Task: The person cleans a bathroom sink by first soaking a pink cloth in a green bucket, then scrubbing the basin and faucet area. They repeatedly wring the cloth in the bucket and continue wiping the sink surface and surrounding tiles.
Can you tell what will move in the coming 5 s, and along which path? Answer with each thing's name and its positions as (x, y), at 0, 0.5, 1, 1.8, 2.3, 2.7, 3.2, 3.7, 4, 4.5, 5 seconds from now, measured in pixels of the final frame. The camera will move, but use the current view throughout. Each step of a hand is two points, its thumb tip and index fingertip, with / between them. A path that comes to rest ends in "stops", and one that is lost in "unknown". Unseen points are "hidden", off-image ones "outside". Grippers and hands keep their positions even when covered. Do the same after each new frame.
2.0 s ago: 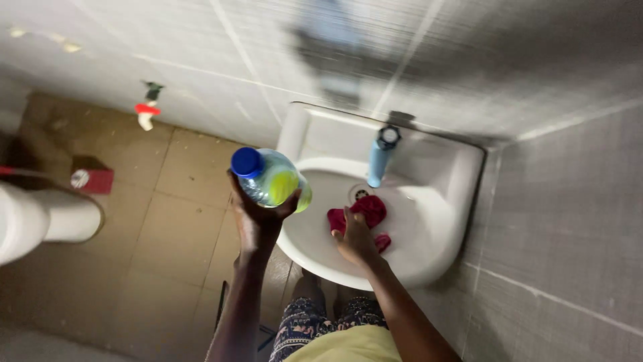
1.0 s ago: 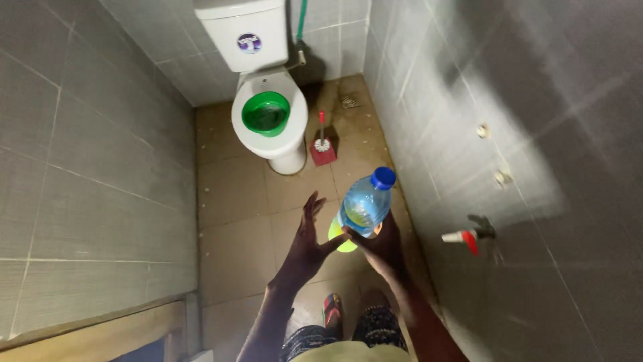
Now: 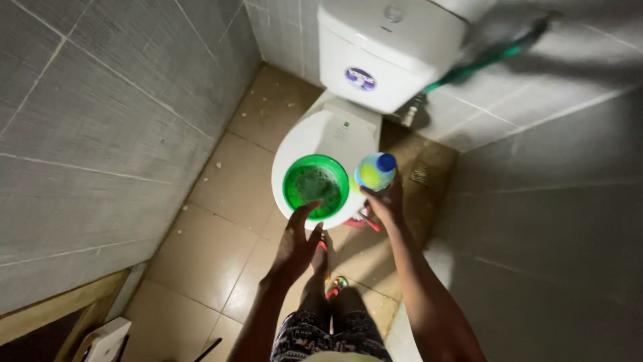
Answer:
blue-capped plastic bottle of yellow-green liquid: (373, 173) (358, 136) (352, 143) stops
left hand: (321, 225)/(318, 200) (321, 191)/(316, 173) (321, 205)/(312, 190) outside outside outside outside outside outside outside outside
right hand: (362, 187)/(388, 163) (347, 151)/(363, 136) (353, 163)/(367, 145) outside outside outside outside outside outside outside outside

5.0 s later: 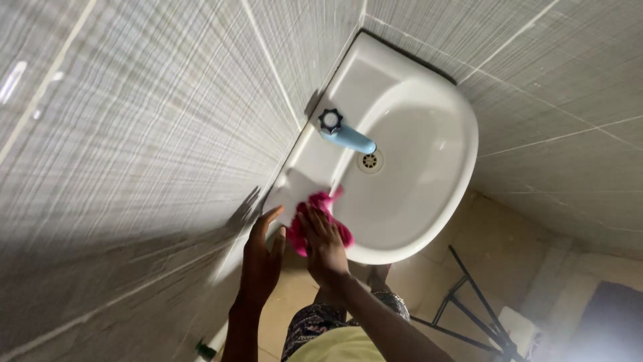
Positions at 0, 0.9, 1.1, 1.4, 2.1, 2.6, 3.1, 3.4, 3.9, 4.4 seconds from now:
pink cloth: (318, 223) (330, 177) (349, 191) (343, 152) (351, 157) (374, 186) (309, 314) outside outside outside
left hand: (284, 228)/(280, 206) (314, 209)/(313, 190) (310, 196)/(310, 176) (320, 171)/(322, 148) (300, 191)/(305, 172) (304, 209)/(309, 189) outside/(288, 341) outside outside outside
right hand: (306, 237)/(301, 210) (310, 194)/(317, 168) (345, 192)/(348, 164) (346, 142)/(352, 117) (373, 141)/(360, 140) (394, 172)/(383, 171) (312, 290)/(297, 295) outside outside outside

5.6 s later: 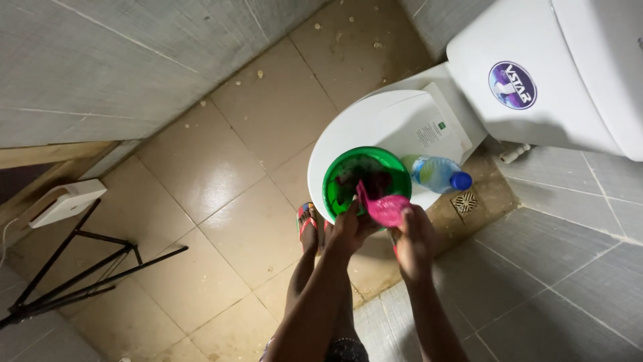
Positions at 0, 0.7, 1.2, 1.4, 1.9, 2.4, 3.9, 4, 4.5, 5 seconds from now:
pink cloth: (382, 205) (366, 207) (364, 197) (367, 195) (362, 194) (365, 190) hidden hidden (364, 201) (321, 273)
left hand: (356, 201)/(368, 202) (354, 207)/(358, 200) (354, 194)/(351, 187) (349, 182)/(365, 177) (365, 178)/(367, 174) (366, 178)/(371, 178) (354, 183)/(352, 191) (353, 183)/(351, 191) (360, 179)/(366, 182) (295, 270)/(297, 247)
right hand: (408, 213)/(396, 209) (373, 184)/(368, 188) (377, 185)/(367, 183) (364, 183)/(355, 185) (363, 193)/(362, 199) (355, 206)/(360, 203) (360, 201)/(362, 206) (359, 203)/(362, 208) (355, 223)/(362, 212) (331, 259)/(317, 248)

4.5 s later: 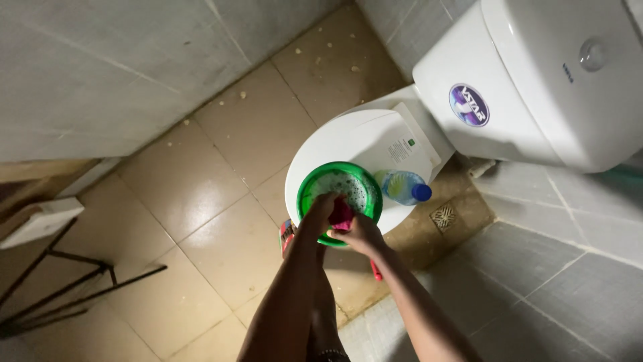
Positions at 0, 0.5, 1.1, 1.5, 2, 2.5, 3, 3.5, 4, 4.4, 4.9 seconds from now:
pink cloth: (341, 214) (290, 283) outside outside outside outside outside outside outside outside outside
left hand: (338, 193)/(343, 196) (264, 281)/(267, 258) outside outside outside outside outside outside outside outside outside
right hand: (330, 235)/(337, 224) (298, 268)/(286, 258) outside outside outside outside outside outside outside outside outside

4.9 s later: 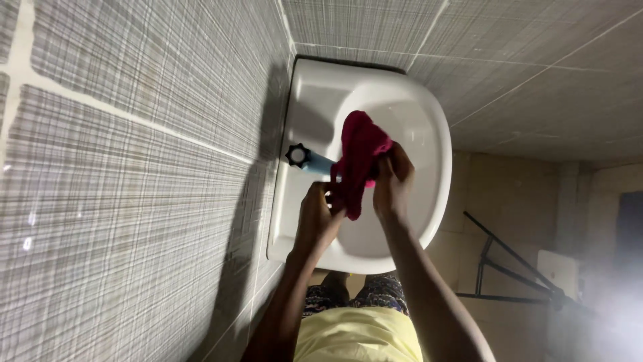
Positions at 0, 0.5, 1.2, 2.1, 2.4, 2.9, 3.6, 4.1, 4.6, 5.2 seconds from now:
pink cloth: (360, 157) (329, 179) (314, 202) (317, 128) (341, 160) (314, 79) (361, 78) (367, 117) (330, 203) (321, 191)
left hand: (351, 203)/(334, 188) (291, 198)/(292, 185) (287, 190)/(288, 174) (292, 184)/(284, 147) (294, 179)/(285, 146) (292, 187)/(287, 158) (301, 176)/(300, 149) (299, 191)/(300, 162) (296, 189)/(292, 153) (281, 197)/(279, 157)
right hand: (375, 155)/(369, 145) (304, 169)/(316, 144) (319, 189)/(312, 187) (294, 128)/(288, 132) (344, 149)/(324, 145) (300, 100)/(297, 94) (369, 88)/(361, 73) (353, 132)/(362, 105) (333, 191)/(344, 171) (307, 212)/(306, 186)

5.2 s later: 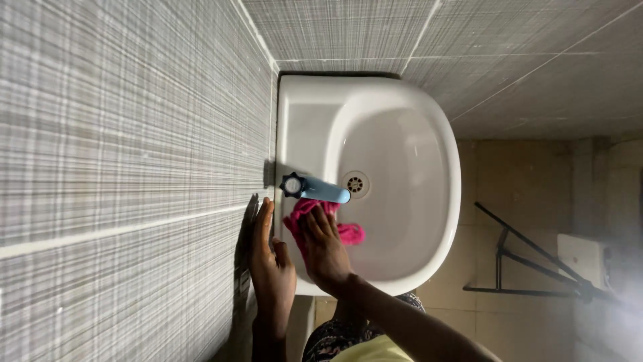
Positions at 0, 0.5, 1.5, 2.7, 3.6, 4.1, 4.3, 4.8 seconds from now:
pink cloth: (320, 221) (326, 229) (302, 216) (297, 202) (394, 277) (462, 172) (451, 239) (306, 293)
left hand: (275, 243)/(268, 202) (281, 249)/(272, 210) (273, 285)/(261, 246) (264, 297)/(252, 257) (301, 297)/(294, 267) (330, 346)/(321, 316) (330, 345)/(322, 318) (302, 359)/(296, 333)
right hand: (307, 246)/(303, 218) (330, 236)/(325, 216) (270, 227)/(275, 200) (269, 203)/(270, 182) (379, 308)/(378, 287) (469, 173)/(457, 163) (464, 236)/(439, 216) (340, 281)/(325, 271)

